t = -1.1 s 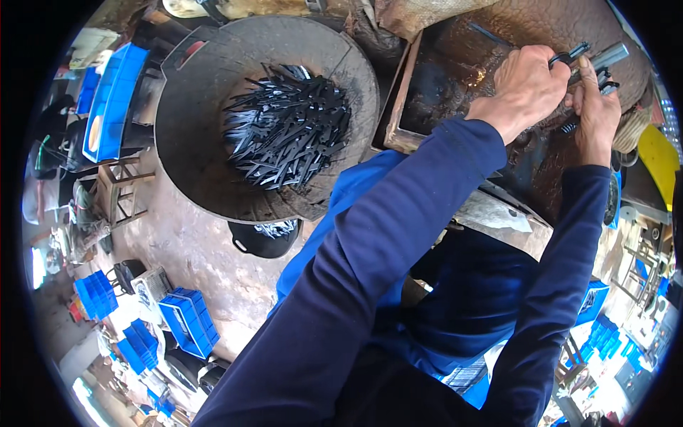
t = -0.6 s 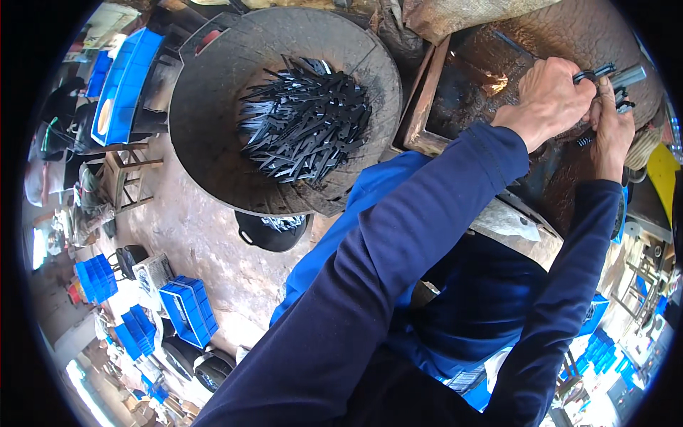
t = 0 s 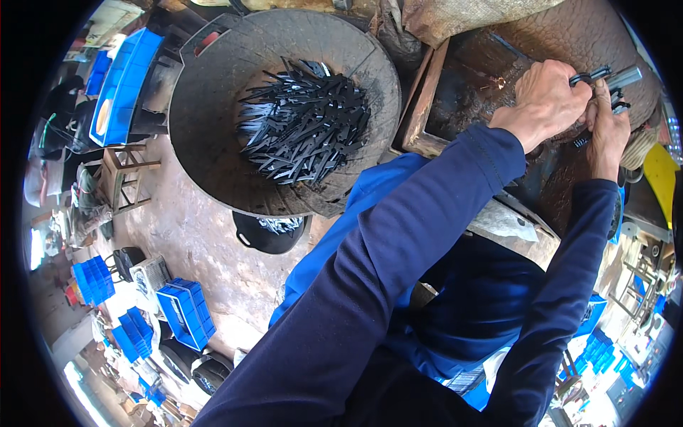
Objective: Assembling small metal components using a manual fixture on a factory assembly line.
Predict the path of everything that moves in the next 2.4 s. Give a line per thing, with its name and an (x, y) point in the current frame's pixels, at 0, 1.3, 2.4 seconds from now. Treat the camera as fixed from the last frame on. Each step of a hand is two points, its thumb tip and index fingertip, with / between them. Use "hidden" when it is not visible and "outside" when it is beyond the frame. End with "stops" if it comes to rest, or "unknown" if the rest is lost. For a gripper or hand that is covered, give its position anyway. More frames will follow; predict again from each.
bunch of black metal blanks: hidden (575, 52) (572, 119)
bunch of ground shiny metal blanks: (618, 101) (606, 175) (602, 191)
flat silver metal piece: (622, 78) (618, 166) (585, 149)
right hand: (599, 79)/(594, 98) (582, 155)/(578, 147) (595, 170)/(589, 159)

